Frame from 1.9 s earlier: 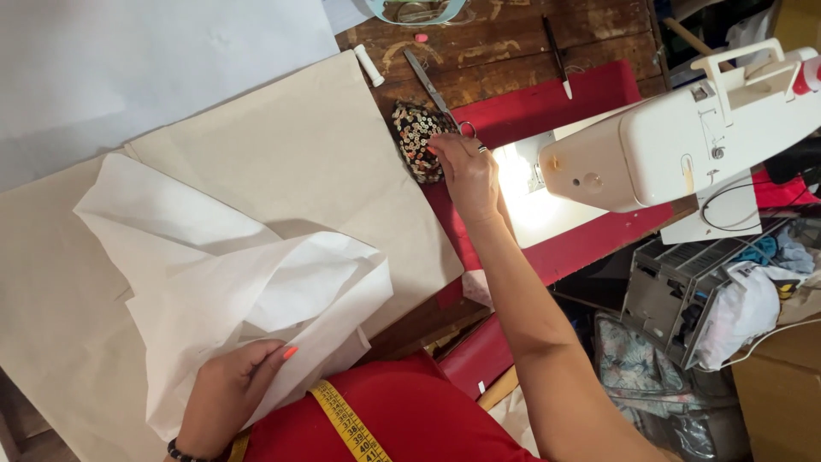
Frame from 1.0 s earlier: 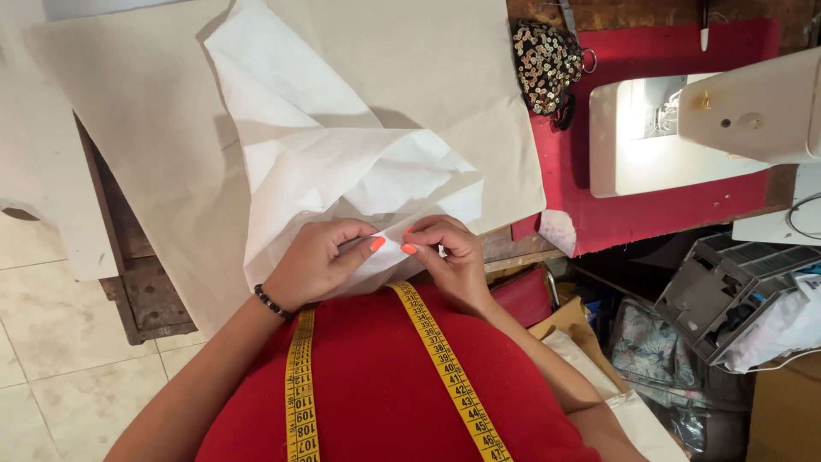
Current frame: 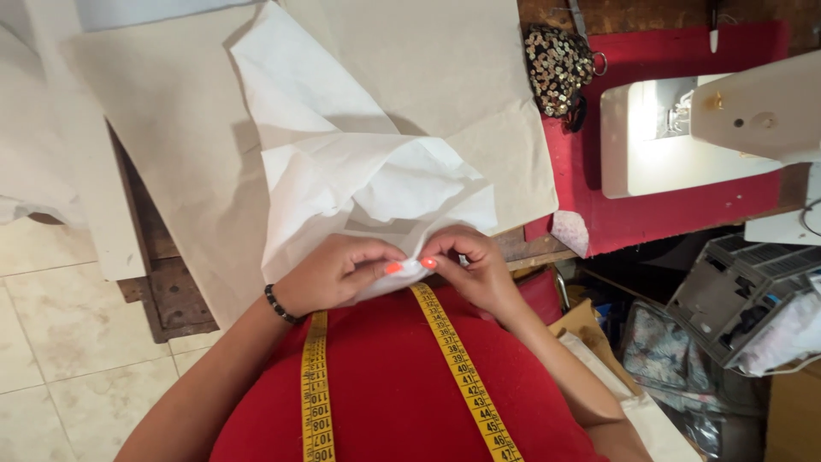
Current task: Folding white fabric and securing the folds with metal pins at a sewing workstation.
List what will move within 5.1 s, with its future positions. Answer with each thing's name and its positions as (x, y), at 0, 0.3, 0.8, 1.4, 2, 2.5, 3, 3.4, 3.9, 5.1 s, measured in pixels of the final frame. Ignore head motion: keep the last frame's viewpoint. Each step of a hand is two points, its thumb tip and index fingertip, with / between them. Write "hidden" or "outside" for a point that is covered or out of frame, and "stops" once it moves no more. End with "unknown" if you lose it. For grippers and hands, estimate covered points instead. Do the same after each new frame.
white fabric piece: (357, 169) (356, 168) (345, 179) (341, 229) (344, 164) (354, 193) (348, 190) (348, 196) (332, 203) (360, 187)
left hand: (392, 265)/(408, 262) (399, 279)/(409, 276) (392, 303)/(400, 297) (161, 406)/(195, 426) (425, 224)/(423, 195) (414, 273)/(413, 258) (414, 278)/(415, 268) (416, 306)/(418, 292) (438, 293)/(432, 292) (453, 291)/(426, 302)
right hand: (421, 262)/(422, 257) (422, 275)/(423, 268) (425, 214)/(417, 186) (565, 121)/(542, 110) (488, 206)/(479, 191) (499, 251)/(497, 254) (457, 275)/(462, 268) (469, 217)/(459, 207) (304, 134)/(316, 118) (388, 74)/(401, 75)

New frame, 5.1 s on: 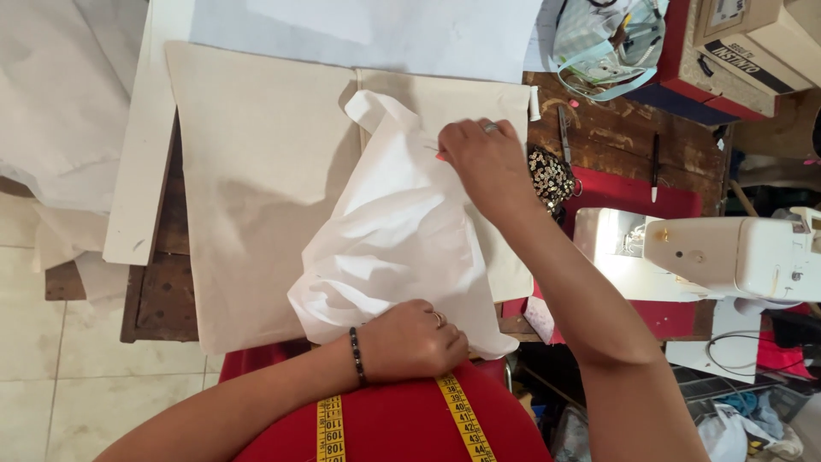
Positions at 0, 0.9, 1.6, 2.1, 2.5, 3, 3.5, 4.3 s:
white fabric piece: (395, 231) (509, 356) stops
sewing needle with white thread: (431, 149) (604, 304) (581, 328) (582, 333) (561, 311) (549, 341) (562, 329) (581, 312)
left hand: (464, 340)/(438, 346) (594, 319)/(602, 307) (569, 363)/(587, 304) (559, 329)/(560, 326) (537, 315)/(522, 329) (552, 324)/(552, 317) (546, 346)/(555, 337) (550, 335)/(560, 332)
right hand: (444, 149)/(455, 152) (605, 308)/(618, 283) (577, 339)/(605, 327) (578, 355)/(612, 339) (567, 332)/(582, 315) (566, 342)/(568, 328) (578, 332)/(574, 316) (603, 314)/(599, 299)

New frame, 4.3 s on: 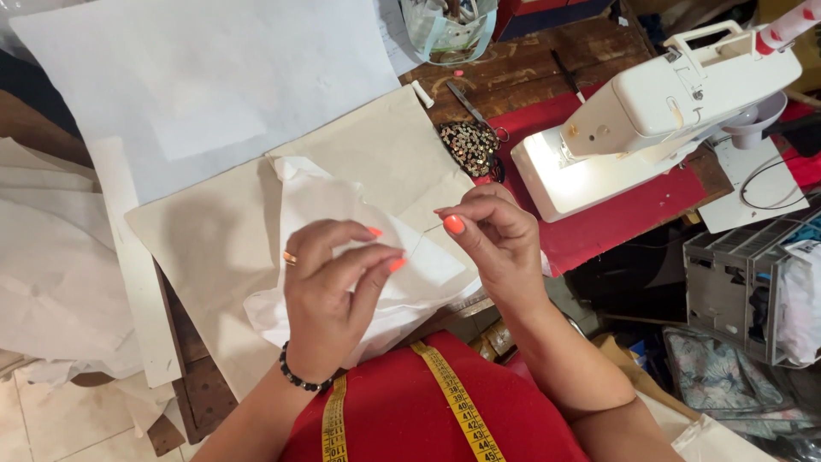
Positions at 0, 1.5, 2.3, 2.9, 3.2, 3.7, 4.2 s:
sewing needle with white thread: (434, 227) hidden hidden hidden hidden (420, 294) hidden
left hand: (395, 254)/(399, 248) (371, 322)/(368, 302) (402, 315)/(395, 306) (388, 287)/(389, 286) (401, 297)/(401, 294) (408, 287)/(404, 282) (406, 283)/(405, 280)
right hand: (448, 219)/(444, 210) (499, 219)/(484, 221) (435, 310)/(433, 288) (441, 295)/(448, 287) (442, 296)/(447, 290) (423, 294)/(425, 284) (447, 282)/(436, 263)

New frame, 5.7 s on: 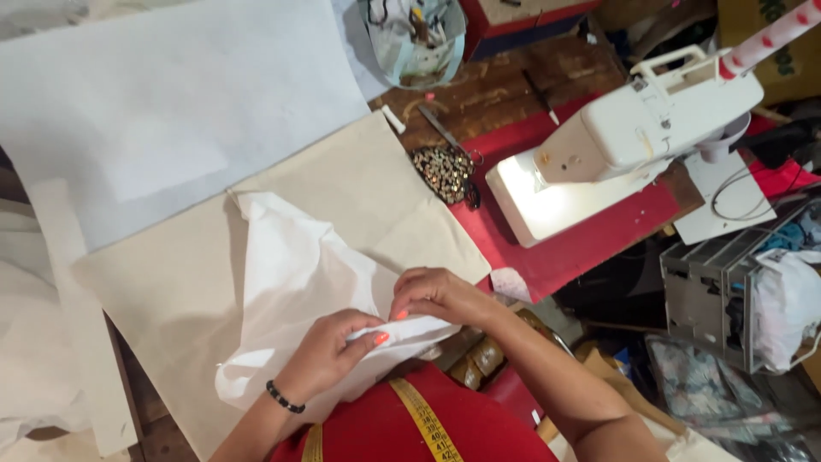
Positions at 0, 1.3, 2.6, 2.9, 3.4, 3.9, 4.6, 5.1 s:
left hand: (382, 336)/(387, 328) (379, 328)/(385, 326) (373, 324)/(374, 318) (375, 332)/(375, 321) (347, 341)/(348, 332) (351, 334)/(353, 326) (361, 342)/(365, 332) (365, 359)/(370, 350)
right hand: (400, 311)/(392, 316) (384, 333)/(379, 326) (575, 381)/(570, 363) (393, 330)/(394, 313) (388, 319)/(387, 315) (405, 333)/(398, 327) (398, 334)/(395, 333) (378, 331)/(381, 334)

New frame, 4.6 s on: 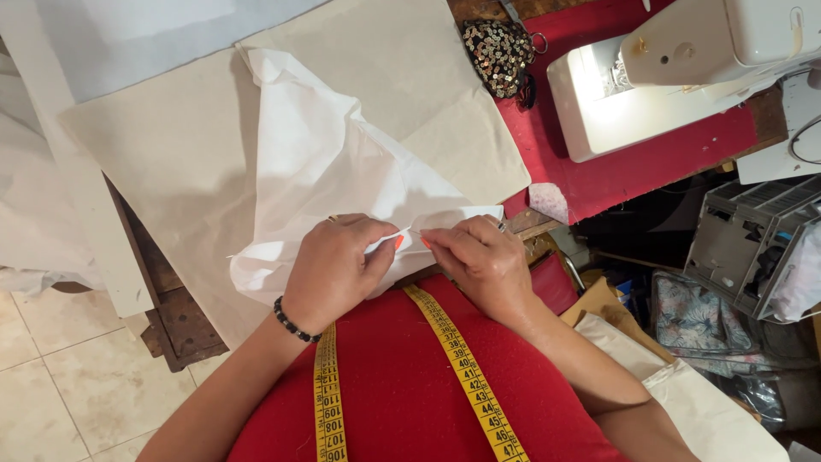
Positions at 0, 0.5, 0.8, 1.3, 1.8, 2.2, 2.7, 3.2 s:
white fabric piece: (340, 180) (332, 182) (327, 186) (328, 188) (318, 190) (306, 193) (305, 189) (308, 185)
sewing needle with white thread: (414, 235) (410, 249) (420, 169) (623, 8) (470, 145) (372, 232) (368, 249) (367, 237)
left hand: (392, 243)/(396, 233) (396, 262)/(400, 253) (387, 256)/(386, 244) (334, 261)/(333, 262) (347, 268)/(351, 257) (347, 265)/(358, 256) (353, 254)/(362, 246) (355, 238)/(362, 228)
right hand: (433, 240)/(431, 239) (416, 235)/(416, 237) (422, 155)/(422, 155) (613, 25)/(600, 32) (440, 162)/(422, 162) (383, 219)/(374, 224) (374, 242)/(367, 242) (383, 254)/(388, 254)

